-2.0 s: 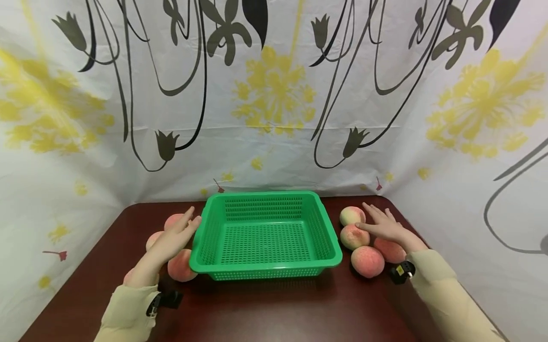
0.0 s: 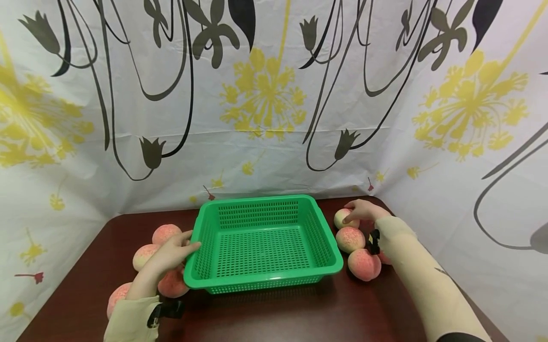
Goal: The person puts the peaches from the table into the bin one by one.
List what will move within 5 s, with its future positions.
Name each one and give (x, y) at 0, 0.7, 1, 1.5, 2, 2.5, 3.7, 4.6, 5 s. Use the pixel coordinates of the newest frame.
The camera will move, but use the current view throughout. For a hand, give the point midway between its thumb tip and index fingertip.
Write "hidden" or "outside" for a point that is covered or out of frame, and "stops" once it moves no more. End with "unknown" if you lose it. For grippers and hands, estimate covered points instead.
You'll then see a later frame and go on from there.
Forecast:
yellow-pink peach: (346, 219) (346, 220) (345, 220) (350, 207) (333, 198) (322, 198) (285, 207) (267, 213) (261, 218)
right hand: (349, 215) (347, 216) (348, 215) (351, 201) (335, 192) (324, 192) (287, 201) (268, 209) (262, 213)

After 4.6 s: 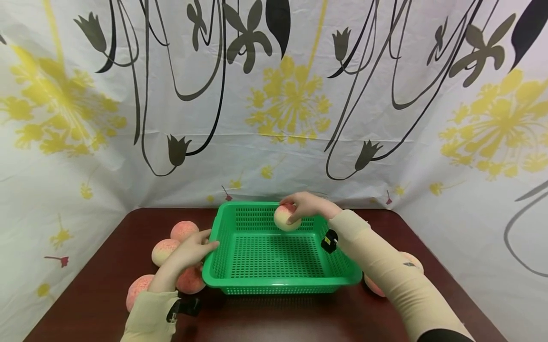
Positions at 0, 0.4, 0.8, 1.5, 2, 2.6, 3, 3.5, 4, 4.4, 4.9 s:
yellow-pink peach: (287, 218) (281, 222) (271, 225) (254, 232) (248, 233) stops
right hand: (288, 213) (281, 217) (270, 223) (253, 229) (248, 232) (244, 233) (242, 233) (252, 227) (317, 200) (355, 213) (365, 238)

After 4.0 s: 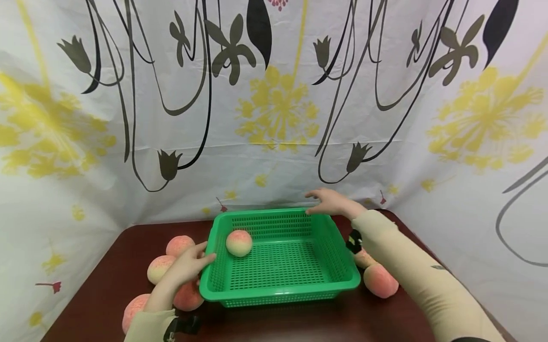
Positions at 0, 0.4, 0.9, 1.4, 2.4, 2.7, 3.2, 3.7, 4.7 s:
yellow-pink peach: (365, 256) (365, 256) (365, 256) (365, 253) (365, 253) (362, 250) (360, 240) (360, 228) (332, 214)
right hand: (310, 204) (348, 215) (360, 239) (360, 247) (363, 249) (361, 247) (359, 238) (358, 226) (331, 210)

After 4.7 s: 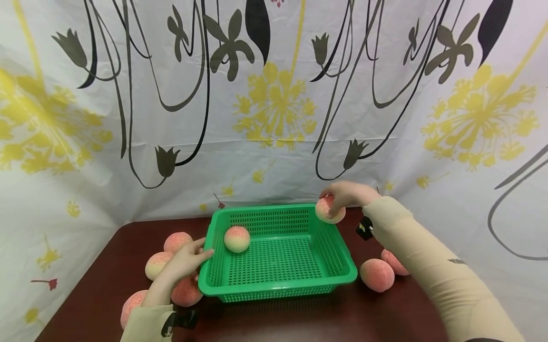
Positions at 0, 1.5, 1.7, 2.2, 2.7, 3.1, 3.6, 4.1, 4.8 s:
yellow-pink peach: (330, 210) (277, 227) (274, 230) (267, 234) stops
right hand: (329, 207) (275, 227) (271, 230) (264, 234) (263, 237) (262, 237) (262, 238) (261, 236) (266, 230)

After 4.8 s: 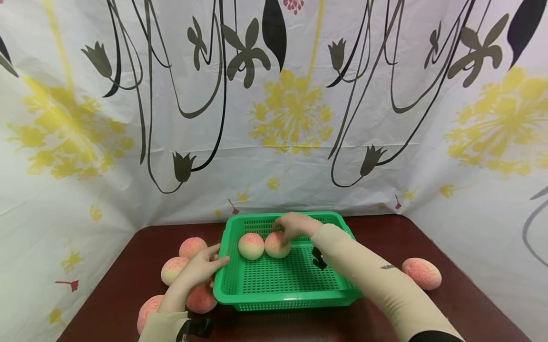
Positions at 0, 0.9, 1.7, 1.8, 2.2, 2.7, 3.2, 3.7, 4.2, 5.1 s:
pink peach: (421, 274) (421, 274) (421, 274) (421, 274) (422, 274) (422, 273) (422, 274) (422, 268) (412, 251) (369, 225)
right hand: (281, 237) (383, 228) (415, 259) (415, 260) (415, 262) (416, 265) (415, 265) (418, 265) (408, 248) (369, 221)

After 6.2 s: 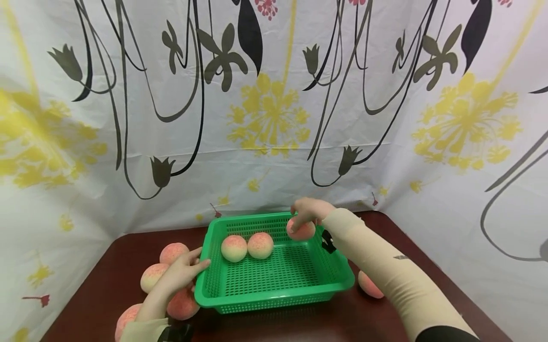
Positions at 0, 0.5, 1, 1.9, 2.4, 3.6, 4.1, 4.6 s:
pink peach: (301, 228) (292, 235) (289, 239) stops
right hand: (296, 223) (292, 232) (288, 239) (284, 241) (283, 238) (285, 239) (284, 240) (292, 233)

